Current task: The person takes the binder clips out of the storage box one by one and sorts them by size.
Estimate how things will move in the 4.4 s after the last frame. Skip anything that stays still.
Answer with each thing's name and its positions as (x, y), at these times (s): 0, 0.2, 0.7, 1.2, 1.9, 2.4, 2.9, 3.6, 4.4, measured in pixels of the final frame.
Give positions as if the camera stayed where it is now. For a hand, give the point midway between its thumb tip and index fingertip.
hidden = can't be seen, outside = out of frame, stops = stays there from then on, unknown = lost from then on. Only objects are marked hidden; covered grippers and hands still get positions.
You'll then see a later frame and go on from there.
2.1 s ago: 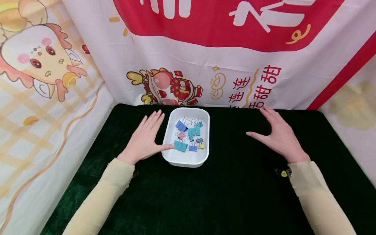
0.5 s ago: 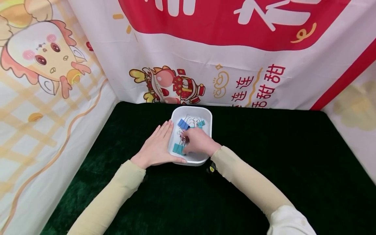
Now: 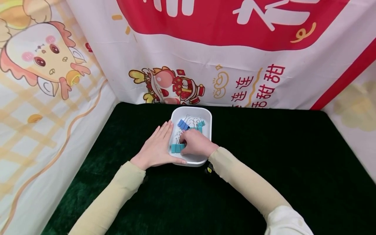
large teal binder clip: (177, 148) (177, 148) (189, 131) (216, 120) (238, 117) (238, 122) (233, 125) stops
right hand: (177, 149) (178, 150) (188, 133) (216, 123) (238, 120) (237, 124) (233, 126) (232, 127) (232, 115)

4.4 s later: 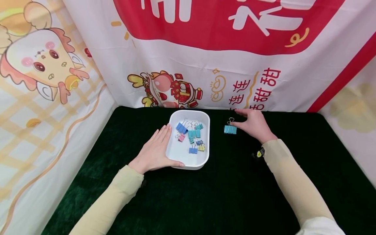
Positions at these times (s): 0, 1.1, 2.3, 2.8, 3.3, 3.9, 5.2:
large teal binder clip: (194, 134) (194, 134) (186, 138) (185, 138) (185, 138) (188, 131) (215, 116)
right hand: (230, 118) (193, 125) (187, 132) (184, 140) (183, 139) (187, 132) (214, 118)

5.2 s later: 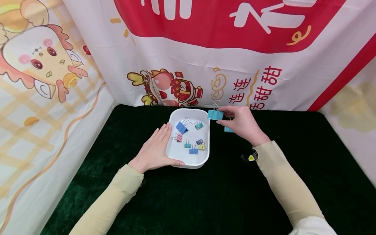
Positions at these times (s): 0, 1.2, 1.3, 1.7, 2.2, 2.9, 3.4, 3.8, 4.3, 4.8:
large teal binder clip: (215, 114) (251, 122) (252, 123) (255, 128) (253, 130) stops
right hand: (214, 117) (250, 125) (252, 126) (255, 129) (252, 131) (252, 130) (253, 129) (254, 123) (241, 120) (222, 122)

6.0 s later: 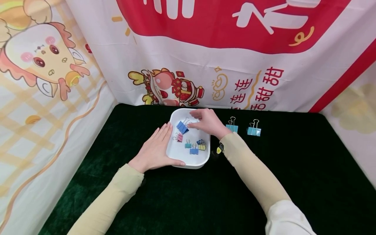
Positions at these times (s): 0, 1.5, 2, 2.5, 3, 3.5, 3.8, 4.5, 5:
large blue binder clip: (183, 127) (182, 132) (180, 133) (178, 133) (179, 126) (198, 114) (215, 114) (255, 122) (275, 128)
right hand: (186, 120) (181, 127) (180, 133) (178, 134) (177, 128) (198, 116) (215, 116) (254, 125) (273, 130)

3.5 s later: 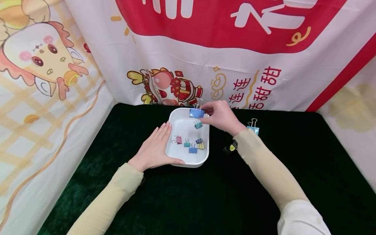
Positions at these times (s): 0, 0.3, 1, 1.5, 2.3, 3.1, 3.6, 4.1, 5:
large blue binder clip: (197, 113) (214, 113) (253, 121) (273, 127) (277, 130) stops
right hand: (196, 115) (213, 115) (252, 124) (271, 129) (276, 131) (275, 128) (274, 116) (253, 114) (197, 132)

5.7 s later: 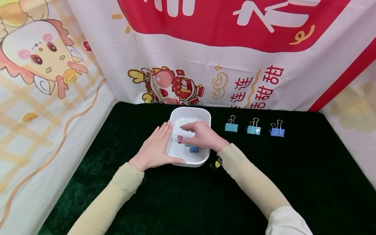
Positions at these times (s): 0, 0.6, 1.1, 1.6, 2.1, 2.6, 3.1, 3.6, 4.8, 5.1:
small pink binder clip: (180, 139) (180, 139) (180, 146) (179, 147) (180, 146) (181, 146) (181, 137) (197, 129) (236, 139) (234, 141)
right hand: (179, 135) (175, 138) (174, 143) (176, 147) (176, 147) (178, 148) (178, 140) (194, 132) (233, 141) (231, 144)

